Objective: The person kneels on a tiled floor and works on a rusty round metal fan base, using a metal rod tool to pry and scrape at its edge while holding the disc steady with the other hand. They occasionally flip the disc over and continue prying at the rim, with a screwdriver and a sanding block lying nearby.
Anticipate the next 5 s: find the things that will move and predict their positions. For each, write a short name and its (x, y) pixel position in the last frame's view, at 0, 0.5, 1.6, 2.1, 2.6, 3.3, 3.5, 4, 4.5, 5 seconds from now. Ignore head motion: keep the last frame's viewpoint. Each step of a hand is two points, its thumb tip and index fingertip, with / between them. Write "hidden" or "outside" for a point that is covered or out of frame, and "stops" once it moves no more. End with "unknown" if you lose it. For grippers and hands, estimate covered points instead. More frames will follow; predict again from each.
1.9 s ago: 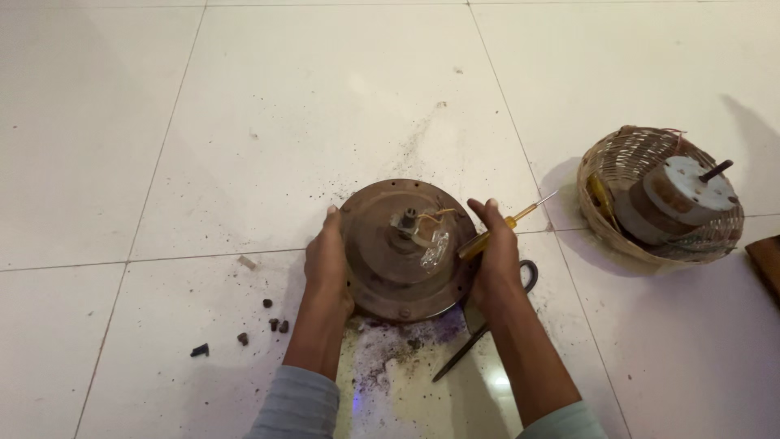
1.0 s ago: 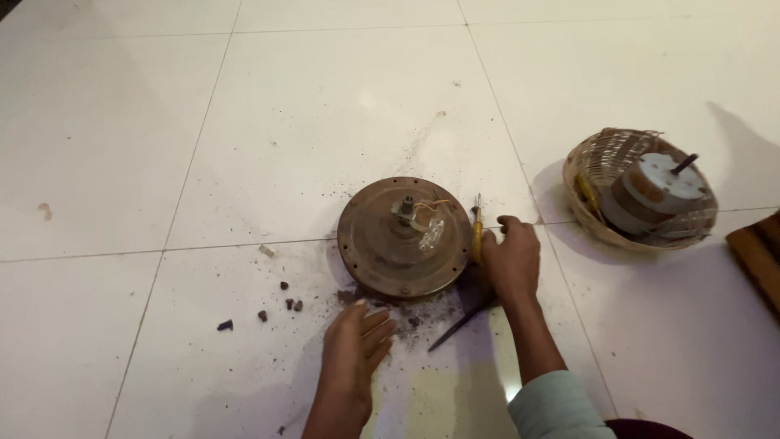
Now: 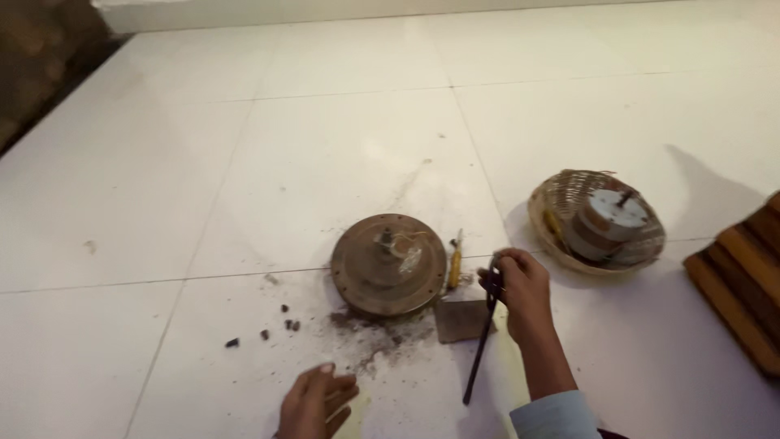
rusty round metal fan base: (389, 265) (389, 265) (405, 269) (408, 259) stops
dark metal rod with loop handle: (485, 329) (414, 311) (285, 244) (325, 223) (365, 218) (365, 238) (363, 239) (369, 243) (385, 246) (362, 236)
left hand: (324, 357)/(328, 369) (364, 271)/(347, 262) (427, 239)/(427, 237) (424, 223)/(418, 218) (417, 224)/(416, 218) (421, 221)/(409, 226) (422, 221)/(409, 228) (423, 226)/(382, 215) stops
right hand: (502, 255)/(496, 253) (468, 252)/(467, 266) (450, 194)/(451, 248) (486, 179)/(485, 232) (516, 174)/(505, 223) (499, 201)/(485, 236) (487, 209)/(484, 243) (488, 221)/(487, 253) (483, 238)/(489, 273) (471, 219)/(470, 256)

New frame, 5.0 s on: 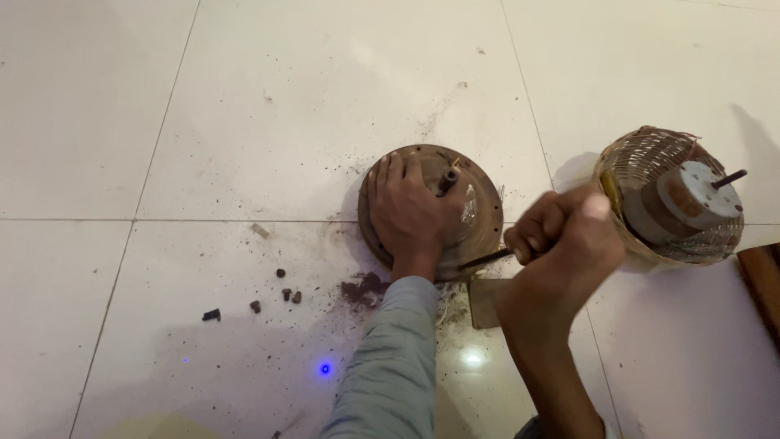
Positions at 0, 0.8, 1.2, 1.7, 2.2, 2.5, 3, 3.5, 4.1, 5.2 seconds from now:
dark metal rod with loop handle: (514, 250) (523, 256) (507, 259) (536, 250) (540, 236) (553, 231) (559, 253) (512, 258) (550, 255) (557, 260)
left hand: (460, 174)/(410, 153) (476, 174)/(411, 162) (473, 168)/(404, 155) (467, 175)/(403, 157) (467, 172)/(403, 161) (464, 173)/(403, 161) (465, 174)/(401, 159) (464, 176)/(395, 164) (464, 176)/(394, 164) (472, 168)/(399, 154)
right hand: (606, 201)/(567, 243) (648, 246)/(580, 274) (659, 247)/(564, 273) (635, 230)/(566, 263) (644, 190)/(572, 212) (624, 187)/(572, 209) (673, 211)/(636, 264) (593, 238)/(584, 284) (645, 250)/(626, 274) (728, 246)/(642, 282)

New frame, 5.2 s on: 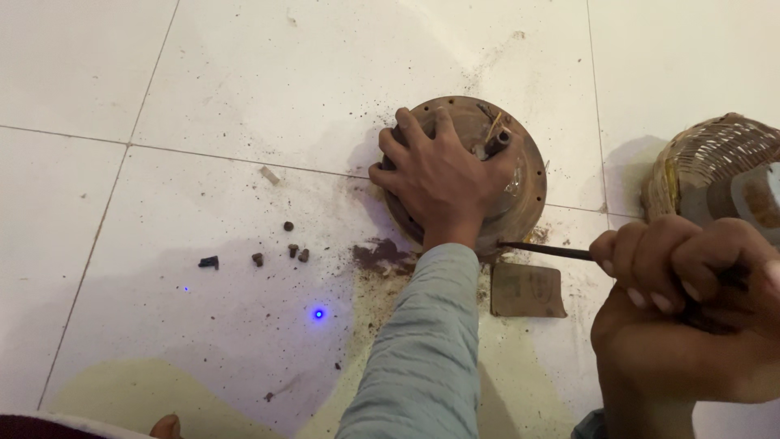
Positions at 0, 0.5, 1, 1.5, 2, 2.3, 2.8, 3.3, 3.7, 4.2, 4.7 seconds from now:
dark metal rod with loop handle: (607, 257) (597, 231) (586, 247) (596, 239) (603, 244) (572, 256) (640, 247) (627, 247) (634, 249) stops
left hand: (516, 135)/(434, 109) (516, 133)/(433, 106) (510, 136)/(432, 105) (501, 139)/(424, 105) (504, 139)/(424, 103) (510, 129)/(428, 98) (497, 132)/(423, 101) (485, 134)/(424, 104) (490, 134)/(426, 103) stops
right hand: outside/(714, 300) (739, 201)/(624, 237) (779, 249)/(649, 283) (746, 207)/(677, 259) (756, 211)/(680, 260) outside/(659, 310) outside/(724, 279) outside/(708, 274) outside/(716, 292) outside/(718, 285) outside/(746, 279)

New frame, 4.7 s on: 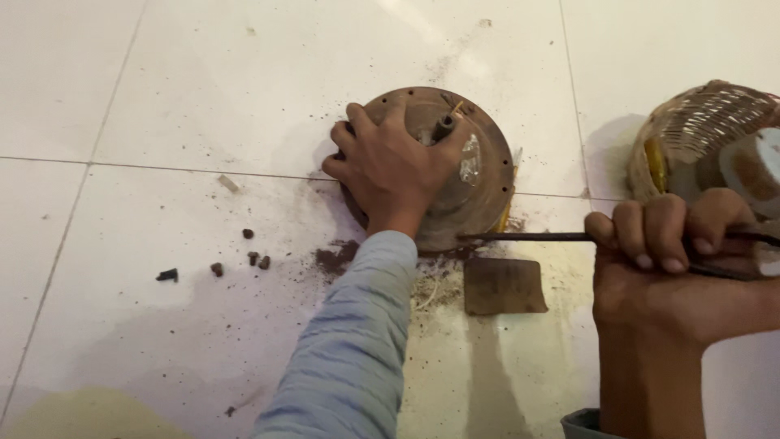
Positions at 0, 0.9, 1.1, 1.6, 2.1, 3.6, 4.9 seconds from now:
dark metal rod with loop handle: (609, 238) (603, 236) (630, 242) (613, 245) (623, 245) (595, 244) (508, 302)
right hand: outside/(732, 258) outside/(691, 279) outside/(741, 274) outside/(711, 290) outside/(683, 303) outside/(696, 277) (528, 280)/(501, 314)

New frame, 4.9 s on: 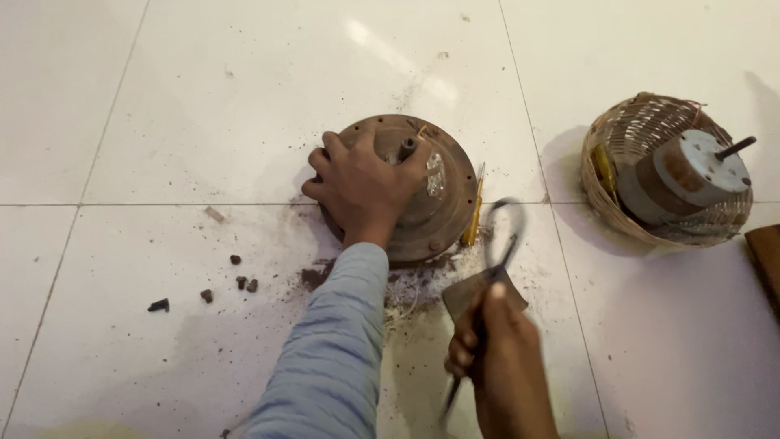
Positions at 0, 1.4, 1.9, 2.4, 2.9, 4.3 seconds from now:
dark metal rod with loop handle: (483, 305) (471, 315) (472, 315) (446, 320) (422, 340) (454, 347)
right hand: (499, 283)/(477, 317) (488, 286)/(471, 325) (484, 288)/(465, 327) (457, 293)/(448, 334) (408, 341)/(415, 340) (430, 326)/(439, 328)

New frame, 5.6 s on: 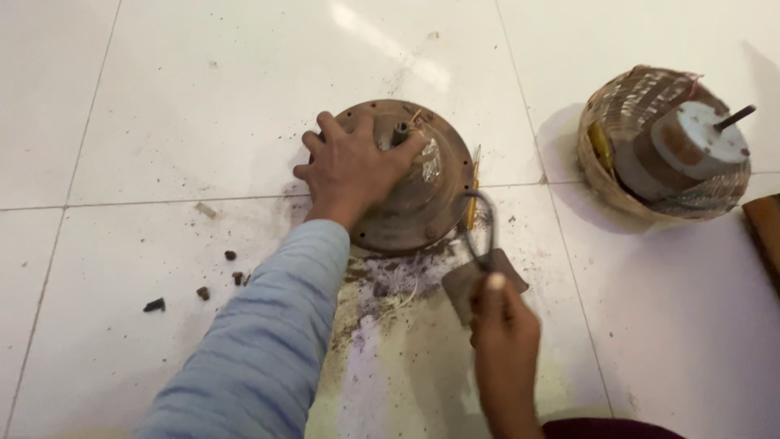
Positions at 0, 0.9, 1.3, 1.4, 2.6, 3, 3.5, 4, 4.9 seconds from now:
dark metal rod with loop handle: (490, 290) (510, 286) (444, 312) (426, 322) (507, 287) (482, 301) (473, 298) (408, 331) (451, 308)
right hand: (493, 280)/(472, 295) (503, 275)/(483, 304) (439, 312)/(440, 309) (415, 325)/(423, 319) (515, 277)/(485, 303) (478, 280)/(464, 307) (472, 286)/(460, 308) (398, 331)/(404, 324) (436, 309)/(438, 315)

